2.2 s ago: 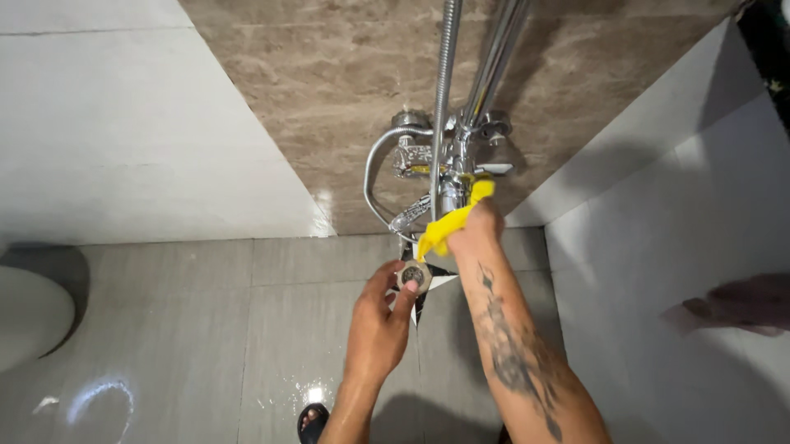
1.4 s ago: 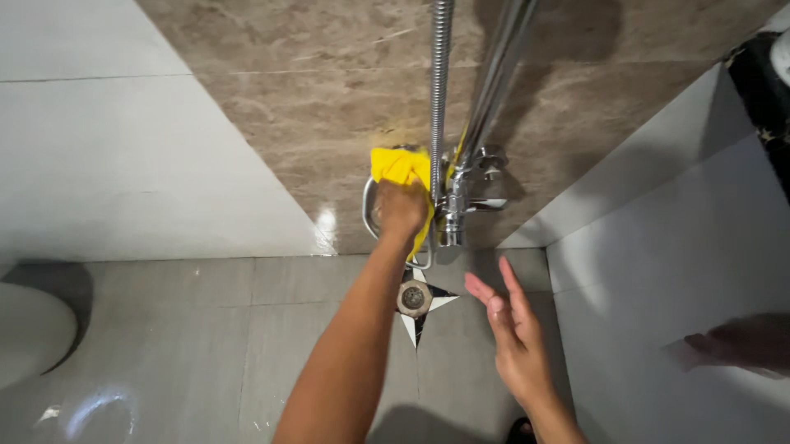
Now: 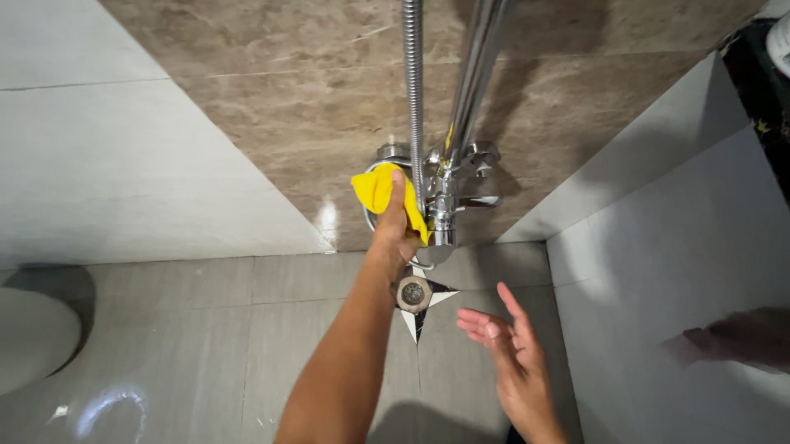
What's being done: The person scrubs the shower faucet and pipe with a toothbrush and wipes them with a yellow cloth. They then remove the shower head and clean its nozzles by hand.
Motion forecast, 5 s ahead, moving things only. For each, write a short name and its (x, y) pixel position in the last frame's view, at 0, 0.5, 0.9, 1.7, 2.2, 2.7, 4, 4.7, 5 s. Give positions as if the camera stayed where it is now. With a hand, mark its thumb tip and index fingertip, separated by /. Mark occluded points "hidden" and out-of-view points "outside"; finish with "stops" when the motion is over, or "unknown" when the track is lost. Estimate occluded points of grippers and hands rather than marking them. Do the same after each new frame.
yellow cloth: (385, 192) (402, 230) (515, 72) (451, 257) (389, 243) (430, 249) (479, 347) (459, 215) (420, 219)
left hand: (396, 175)/(416, 181) (434, 280)/(432, 255) (451, 282)/(408, 223) (382, 279)/(407, 260) (378, 235)/(386, 242) (429, 225)/(429, 221) (480, 377)/(466, 325) (449, 243)/(440, 231) (455, 249)/(440, 236)
right hand: (492, 325)/(500, 286) (520, 279)/(467, 264) (562, 84)/(567, 69) (444, 303)/(446, 257) (454, 367)/(465, 323) (491, 402)/(497, 376) (486, 356)/(468, 337) (442, 217)/(441, 202) (422, 232)/(423, 216)

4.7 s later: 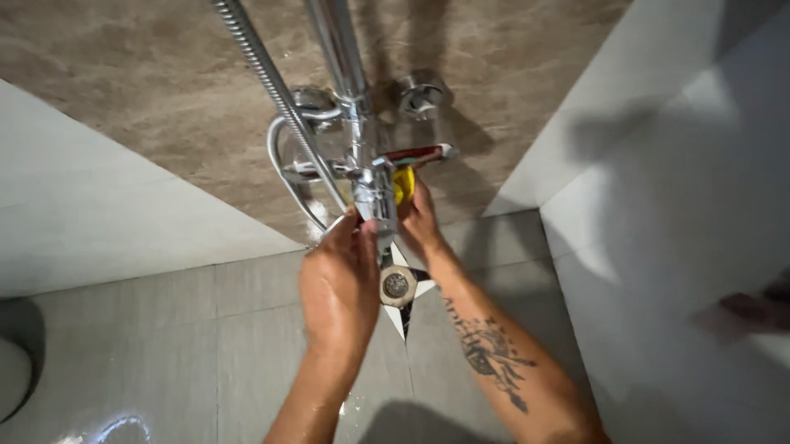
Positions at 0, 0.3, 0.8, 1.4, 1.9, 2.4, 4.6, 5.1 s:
yellow cloth: (402, 185) (357, 198) (354, 196) (422, 220) (413, 172) (539, 255) hidden hidden
left hand: (368, 224)/(360, 211) (378, 231)/(362, 217) (380, 228)/(369, 220) (375, 225)/(368, 227) (374, 231)/(365, 225) (423, 266)/(384, 198) unknown
right hand: (383, 191)/(379, 174) (363, 212)/(362, 193) (397, 166)/(382, 164) (421, 211)/(430, 205) (440, 197)/(421, 162) (543, 231)/(532, 211) unknown

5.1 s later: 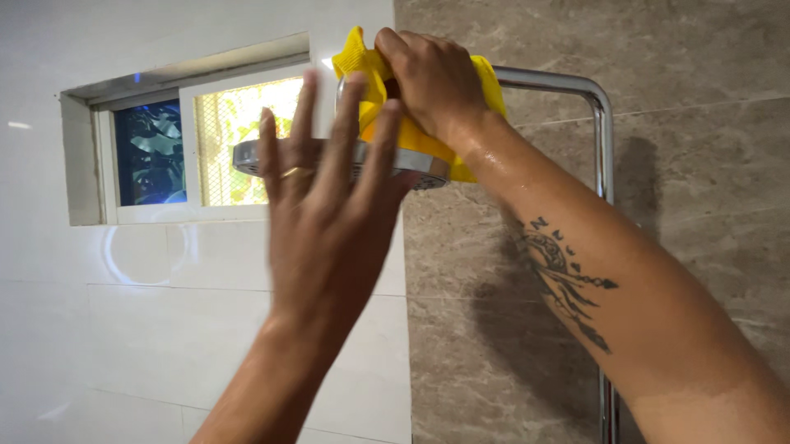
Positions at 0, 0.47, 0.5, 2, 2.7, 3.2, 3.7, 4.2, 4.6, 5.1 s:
yellow cloth: (413, 117) (430, 126) (439, 125) outside outside outside outside outside outside outside
left hand: (417, 170)/(391, 105) (416, 179)/(396, 167) (415, 178)/(394, 168) outside outside outside outside outside outside outside
right hand: (381, 64)/(387, 54) (430, 52)/(430, 65) (430, 52)/(430, 65) outside outside outside outside outside outside outside

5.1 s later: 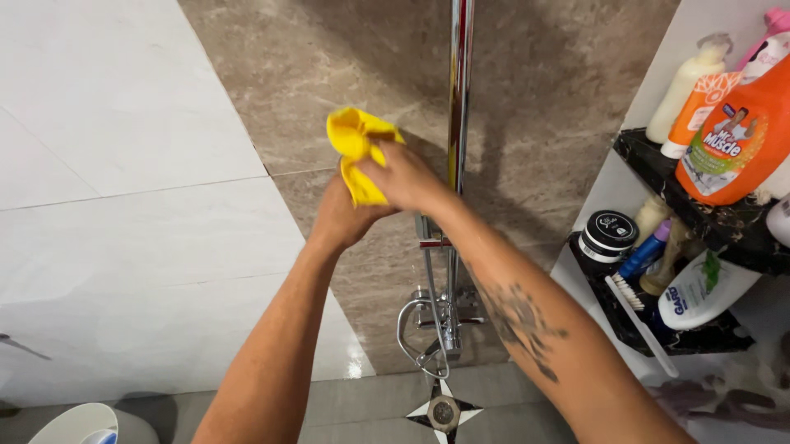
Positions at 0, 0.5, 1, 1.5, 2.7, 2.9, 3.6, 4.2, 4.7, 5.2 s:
yellow cloth: (360, 148) (372, 167) (413, 206) (359, 145) (374, 175) (404, 192) (404, 195) (403, 198) (540, 373) (518, 385)
left hand: (404, 203)/(382, 156) (391, 195)/(367, 154) (407, 203)/(350, 146) (402, 203)/(369, 149) (378, 206)/(354, 144) (381, 207)/(354, 146) (385, 183)/(370, 155) (394, 208)/(355, 160) (481, 349)/(459, 308) (431, 356)/(446, 347)
right hand: (358, 157)/(363, 147) (369, 178)/(370, 163) (415, 166)/(396, 185) (352, 140)/(355, 144) (372, 184)/(371, 170) (387, 204)/(388, 186) (393, 153)/(380, 164) (413, 230)/(407, 216) (614, 331)/(526, 323) (618, 359)/(589, 349)

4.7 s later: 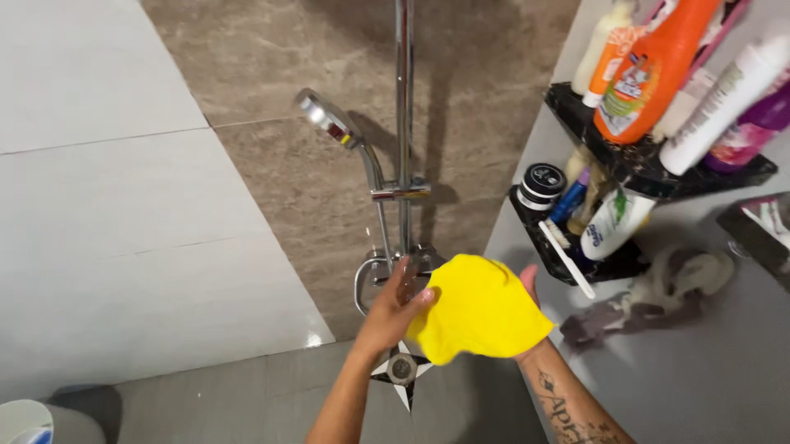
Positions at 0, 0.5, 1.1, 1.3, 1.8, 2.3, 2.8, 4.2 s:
yellow cloth: (479, 308) (461, 324) (457, 334) (455, 339) (458, 350) (489, 371) (502, 386) (394, 396)
left hand: (426, 295)/(406, 262) (381, 308)/(395, 300) (388, 325)/(367, 321) (385, 342)/(385, 319) (390, 329)/(392, 327) (474, 367)/(456, 334) (485, 376)/(471, 370) (389, 410)/(383, 405)
right hand: (539, 263)/(465, 265) (544, 288)/(520, 284) (524, 316)/(531, 301) (519, 322)/(514, 306) (514, 310)/(529, 325) (493, 364)/(490, 354) (502, 367)/(497, 359) (420, 290)/(417, 293)

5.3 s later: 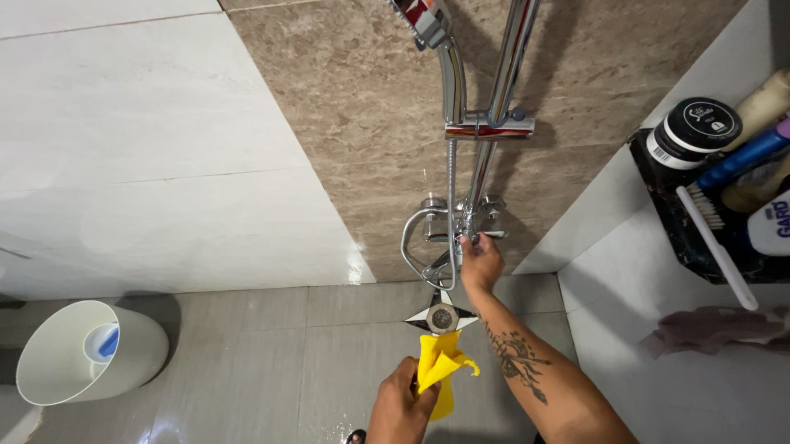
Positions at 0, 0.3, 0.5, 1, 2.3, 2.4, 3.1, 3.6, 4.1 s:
yellow cloth: (441, 368) (478, 363) (549, 371) (588, 386) hidden hidden hidden hidden hidden
left hand: (435, 382)/(429, 376) (460, 368)/(452, 349) (496, 351)/(487, 331) (487, 335)/(484, 310) outside outside outside (642, 282)/(651, 241) (645, 278)/(638, 230)
right hand: (464, 237)/(476, 233) (498, 305)/(473, 260) (524, 342)/(520, 309) (557, 314)/(557, 305) outside outside outside (778, 338)/outside (770, 307)/outside

